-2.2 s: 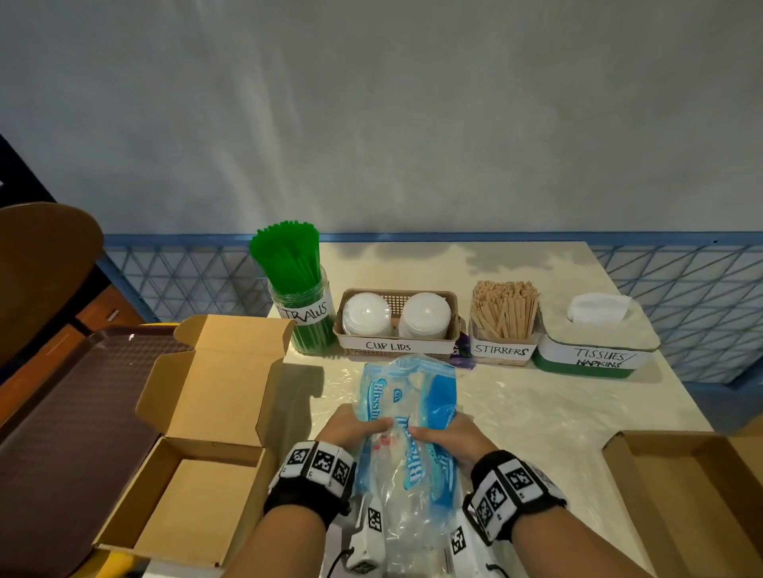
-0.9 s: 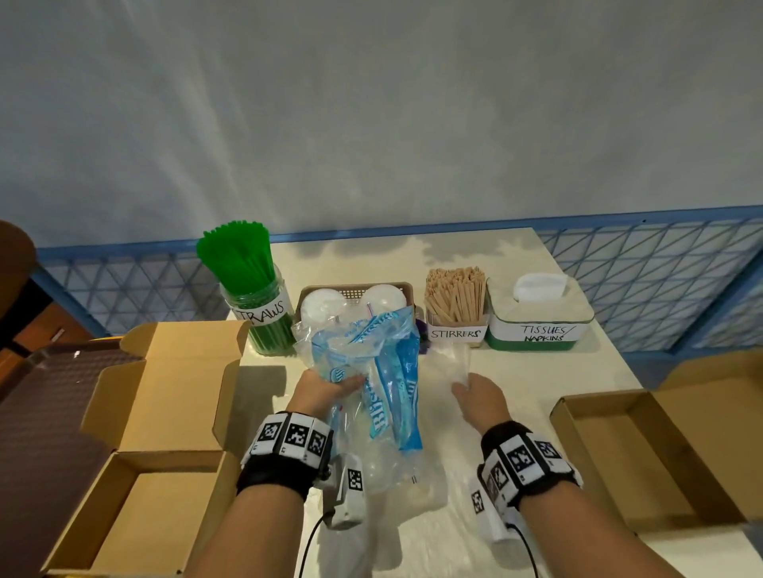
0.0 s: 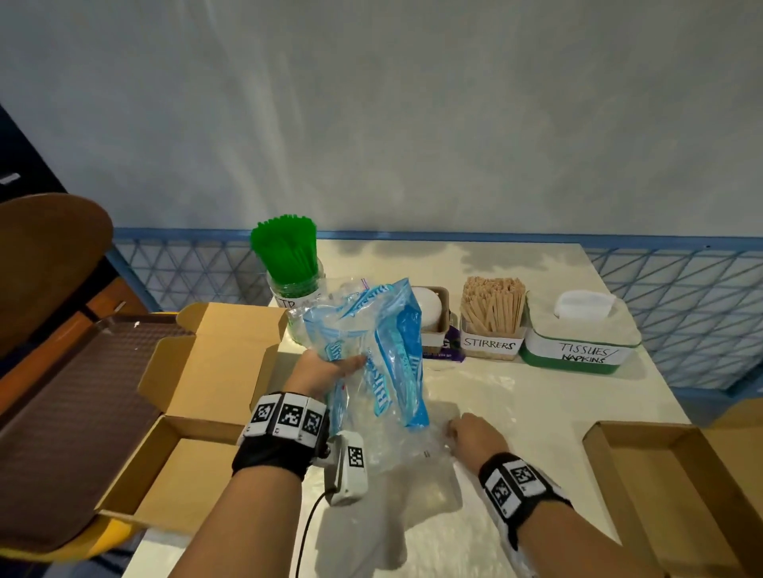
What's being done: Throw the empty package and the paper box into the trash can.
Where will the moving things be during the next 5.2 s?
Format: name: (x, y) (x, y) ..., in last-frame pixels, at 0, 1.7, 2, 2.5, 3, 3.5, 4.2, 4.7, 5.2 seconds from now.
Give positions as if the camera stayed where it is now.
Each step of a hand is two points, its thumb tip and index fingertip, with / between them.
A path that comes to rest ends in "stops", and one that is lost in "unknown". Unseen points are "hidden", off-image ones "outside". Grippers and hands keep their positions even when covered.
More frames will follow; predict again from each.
bunch of blue and clear plastic packaging: (376, 358) (260, 371) (300, 364) (143, 388) outside outside outside outside outside
left hand: (367, 359)/(361, 346) (253, 375)/(244, 355) (290, 377)/(285, 348) unknown
right hand: (449, 431)/(447, 430) (369, 382)/(367, 384) (378, 311)/(357, 314) unknown

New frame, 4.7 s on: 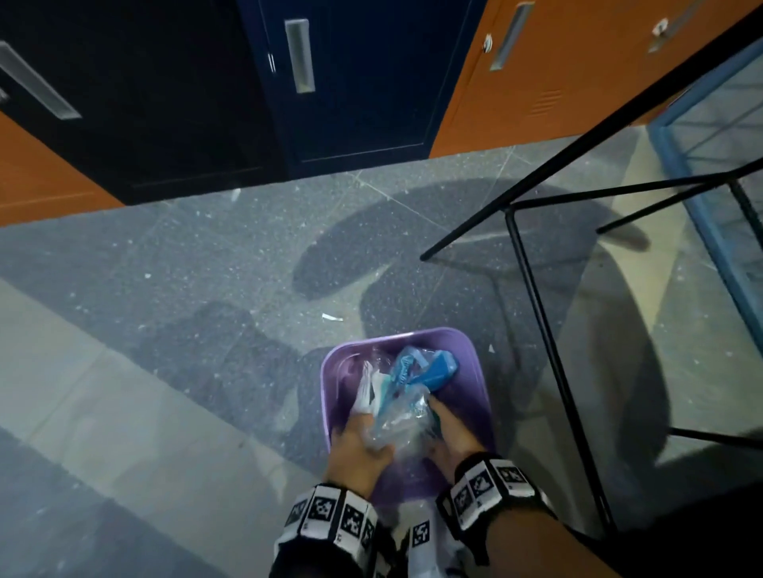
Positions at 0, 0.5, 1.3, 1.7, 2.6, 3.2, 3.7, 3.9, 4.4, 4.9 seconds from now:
bunch of blue and clear plastic packaging: (405, 393) (401, 395) (437, 421) (437, 421) (437, 421) (437, 421) hidden hidden hidden hidden
left hand: (399, 452)/(378, 423) (373, 473)/(372, 409) unknown
right hand: (418, 395)/(404, 401) (433, 415)/(429, 398) unknown

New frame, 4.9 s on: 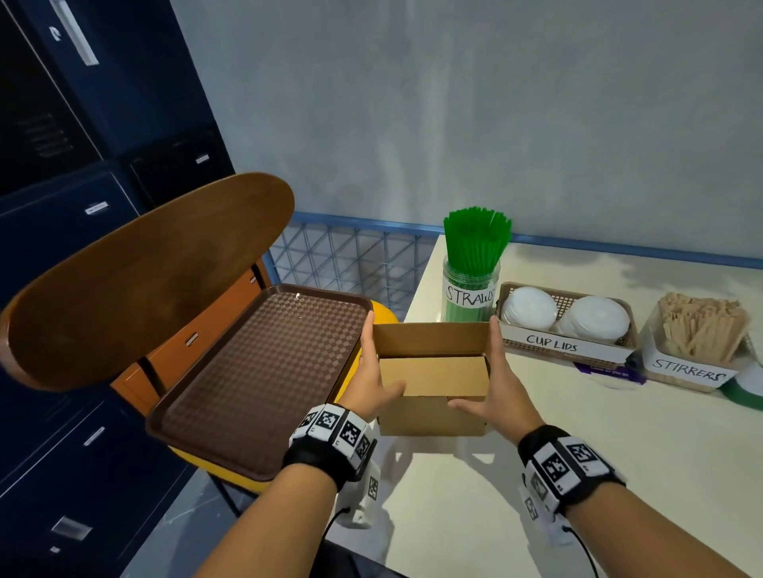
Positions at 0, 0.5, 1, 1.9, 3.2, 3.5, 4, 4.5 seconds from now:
brown cardboard box: (433, 379) (433, 380) (434, 392) (469, 420) (453, 415) stops
brown cardboard box: hidden hidden hidden outside outside outside (758, 517) (751, 508)
left hand: (406, 386)/(374, 310) (414, 383)/(376, 318) (389, 376)/(383, 358) (435, 444)/(432, 413) outside (703, 552)/(697, 512) (661, 380)/(642, 391) (724, 460)/(710, 383)
right hand: (446, 404)/(493, 316) (447, 393)/(485, 317) (457, 381)/(475, 356) (530, 482)/(538, 424) outside outside outside outside

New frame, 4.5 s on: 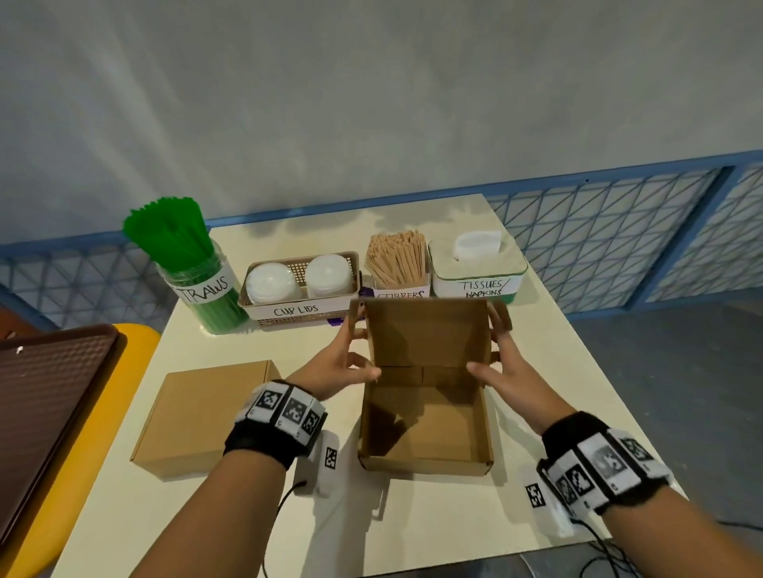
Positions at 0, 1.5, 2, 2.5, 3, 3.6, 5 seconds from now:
brown cardboard box: (200, 417) (200, 417) (200, 417) (200, 417) (200, 417) (226, 416) outside
brown cardboard box: (427, 393) (410, 351) (403, 332) (403, 334) (398, 356) (296, 352) outside
left hand: (381, 369)/(371, 309) (363, 345)/(363, 322) (362, 327)/(344, 289) (375, 323)/(364, 294) (357, 331)/(348, 313) (174, 376)/(146, 383) outside
right hand: (464, 358)/(481, 308) (437, 349)/(448, 323) (425, 346)/(458, 267) (426, 337)/(436, 297) (449, 313)/(433, 330) (333, 335)/(323, 347) outside

